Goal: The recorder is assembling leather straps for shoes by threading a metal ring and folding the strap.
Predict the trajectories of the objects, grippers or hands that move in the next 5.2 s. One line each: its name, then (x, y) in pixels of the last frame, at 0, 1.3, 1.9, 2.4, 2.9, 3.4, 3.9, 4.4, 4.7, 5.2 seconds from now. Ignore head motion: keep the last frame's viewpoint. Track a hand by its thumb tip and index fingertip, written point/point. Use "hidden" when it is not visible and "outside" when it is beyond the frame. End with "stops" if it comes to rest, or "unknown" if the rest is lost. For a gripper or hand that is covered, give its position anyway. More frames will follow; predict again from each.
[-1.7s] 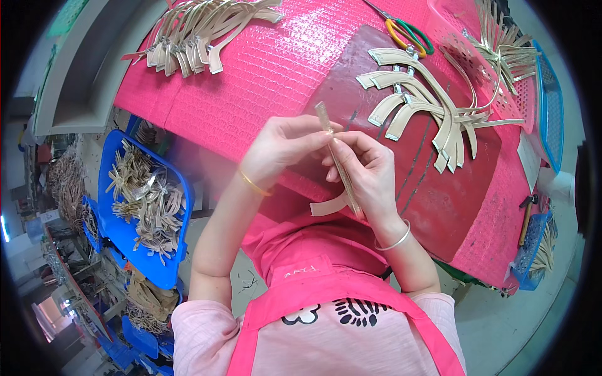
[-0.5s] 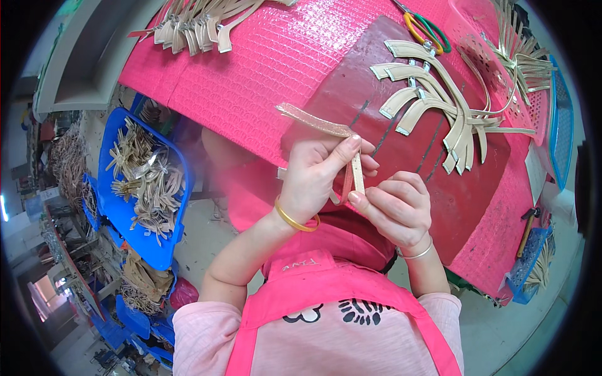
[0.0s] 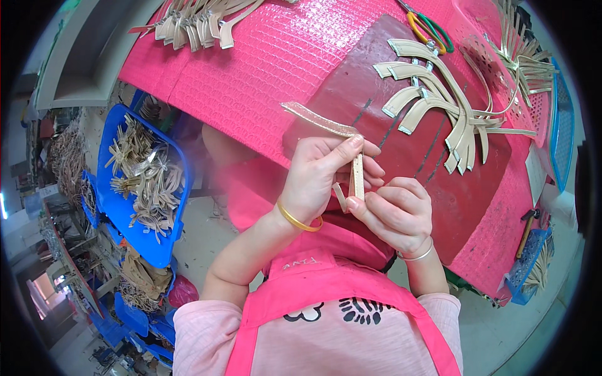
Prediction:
beige leather T-strap with buckle: (356, 169) (359, 166) (349, 147) (342, 144) (340, 150) (338, 145) (266, 17) stops
beige leather T-strap with buckle: (460, 96) (460, 96) (460, 96) (460, 96) (460, 96) (460, 96) (462, 96) (473, 129) (458, 184) (377, 168)
left hand: (357, 136)/(374, 151) (356, 145)/(376, 151) (353, 159)/(360, 163) (331, 153)/(334, 114) (340, 151)/(338, 141) (317, 107)/(326, 93) (421, 46)/(438, 41) (426, 70)/(448, 75) (435, 130)/(447, 130) (312, 111)/(322, 109)
right hand: (361, 205)/(356, 203) (366, 194)/(366, 184) (380, 150)/(379, 145) (366, 140)/(363, 139) (352, 124)/(348, 128) (332, 60)/(326, 63) (481, 131)/(481, 121) (489, 165)/(495, 159) (469, 222)/(470, 211) (467, 269)/(460, 263)

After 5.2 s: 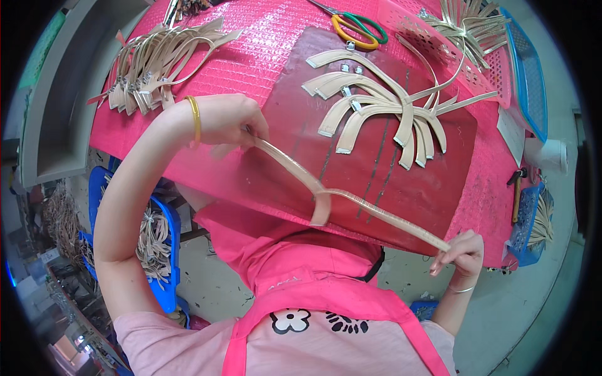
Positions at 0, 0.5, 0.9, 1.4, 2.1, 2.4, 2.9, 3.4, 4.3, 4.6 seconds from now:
beige leather T-strap with buckle: (320, 191) (315, 186) (316, 196) (308, 202) (301, 202) (307, 173) (322, 169) (324, 165) (312, 176) (311, 179)
left hand: (252, 150)/(262, 145) (280, 121)/(279, 116) (304, 121)/(303, 141) (287, 137)/(299, 131) (280, 132)/(279, 115) (320, 167)/(321, 172) (329, 169)/(344, 161) (324, 162)/(339, 162) (327, 189)/(337, 175) (322, 194)/(329, 179)
right hand: (449, 259)/(439, 256) (469, 201)/(455, 195) (353, 182)/(336, 169) (306, 147)/(296, 150) (311, 148)/(298, 161) (322, 169)/(313, 174) (348, 193)/(334, 184) (349, 199)/(347, 189) (341, 176)/(337, 165) (341, 179)/(335, 170)

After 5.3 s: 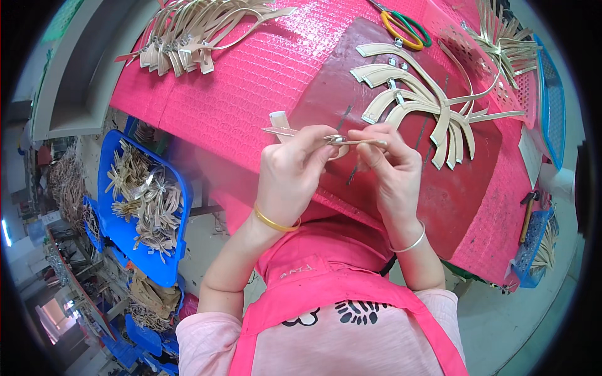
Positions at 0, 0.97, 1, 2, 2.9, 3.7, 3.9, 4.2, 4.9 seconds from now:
beige leather T-strap with buckle: (339, 146) (327, 122) (326, 122) (243, 51) stops
beige leather T-strap with buckle: (438, 91) (438, 91) (438, 91) (448, 106) (355, 202) (341, 208) (338, 209) (334, 209) (341, 164)
left hand: (330, 149)/(332, 130) (328, 144)/(329, 127) (324, 141)/(326, 120) (405, 66)/(410, 57) (348, 131)/(355, 128) (342, 127)/(343, 137) (342, 131)/(345, 137) (342, 146)/(348, 140) (346, 168)/(349, 173)
right hand: (362, 148)/(355, 134) (320, 95)/(322, 106) (317, 85)/(319, 95) (472, 138)/(473, 127) (365, 155)/(350, 157) (355, 166)/(343, 176) (354, 163)/(341, 170) (354, 154)/(335, 156) (351, 183)/(350, 183)

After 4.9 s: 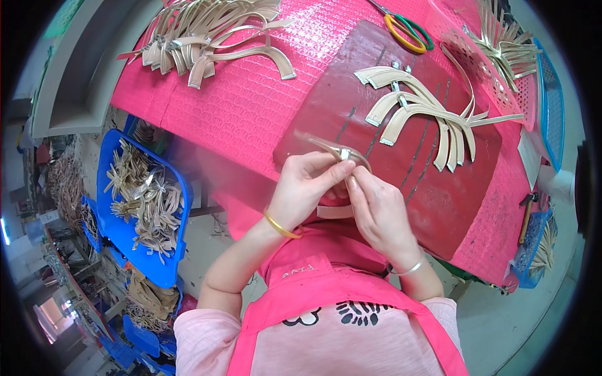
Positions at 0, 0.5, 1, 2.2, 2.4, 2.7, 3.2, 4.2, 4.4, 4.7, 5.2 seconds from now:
beige leather T-strap with buckle: (346, 164) (358, 186) (355, 164) (341, 185) (338, 184) (344, 186) (332, 135) (245, 52) stops
beige leather T-strap with buckle: (420, 109) (420, 109) (420, 109) (420, 109) (420, 109) (420, 109) (420, 109) (444, 122) (445, 129) (361, 163) (365, 184)
left hand: (351, 169)/(353, 174) (353, 167)/(368, 173) (350, 165)/(356, 184) (323, 165)/(321, 155) (325, 165)/(321, 157) (330, 173)/(325, 169) (270, 92)/(277, 84) (424, 106)/(427, 98) (414, 114)/(413, 103) (303, 97)/(303, 98) (351, 100)/(349, 118)
right hand: (355, 184)/(354, 183) (360, 214)/(361, 201) (364, 163)/(367, 161) (345, 160)/(347, 164) (342, 159)/(350, 170) (332, 149)/(330, 151) (315, 66)/(311, 62) (467, 135)/(468, 126) (463, 150)/(466, 142) (458, 219)/(448, 208) (384, 154)/(367, 151)

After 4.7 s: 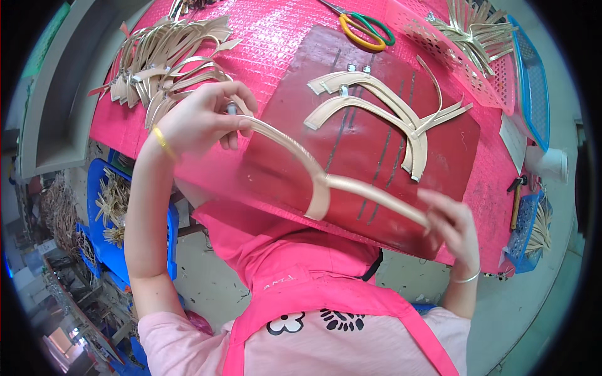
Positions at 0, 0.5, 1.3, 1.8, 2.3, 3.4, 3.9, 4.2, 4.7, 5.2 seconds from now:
beige leather T-strap with buckle: (320, 179) (322, 203) (300, 197) (295, 165) (311, 174) (297, 165) (293, 163) (291, 168) (278, 162) (203, 74)
left hand: (255, 118)/(256, 119) (305, 114)/(308, 132) (283, 131)/(293, 118) (305, 169)/(308, 167) (305, 158)/(327, 155) (298, 178)/(301, 174) (288, 173)/(286, 144) (285, 169)/(281, 158) (277, 170)/(273, 153) (174, 69)/(185, 34)
right hand: (434, 223)/(422, 212) (341, 169)/(324, 166) (301, 148)/(288, 154) (315, 167)/(305, 149) (334, 200)/(328, 192) (318, 167)/(315, 163) (310, 151)/(311, 157) (303, 162)/(313, 174) (265, 117)/(272, 125) (341, 95)/(335, 87)

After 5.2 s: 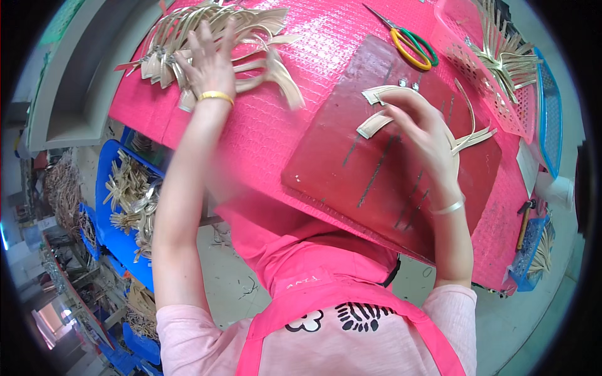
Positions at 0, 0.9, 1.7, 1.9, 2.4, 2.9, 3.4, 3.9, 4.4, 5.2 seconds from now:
beige leather T-strap with buckle: (378, 121) (391, 226) (358, 226) (351, 221) (360, 220) (387, 204) (387, 202) (382, 199) (385, 196) (366, 193)
left hand: (216, 54)/(235, 19) (340, 165)/(341, 164) (353, 152)/(355, 157) (356, 158)/(362, 148) (351, 161)/(347, 154) (391, 192)/(396, 187) (384, 186)/(399, 189) (383, 181)/(394, 186) (384, 190)/(392, 191) (356, 183)/(370, 150)
right hand: (394, 108)/(387, 100) (462, 276)/(456, 272) (369, 176)/(353, 186) (366, 171)/(348, 176) (368, 170)/(350, 179) (399, 185)/(402, 182) (395, 212)/(403, 200) (393, 225)/(403, 227) (398, 216)/(404, 218) (385, 181)/(380, 179)

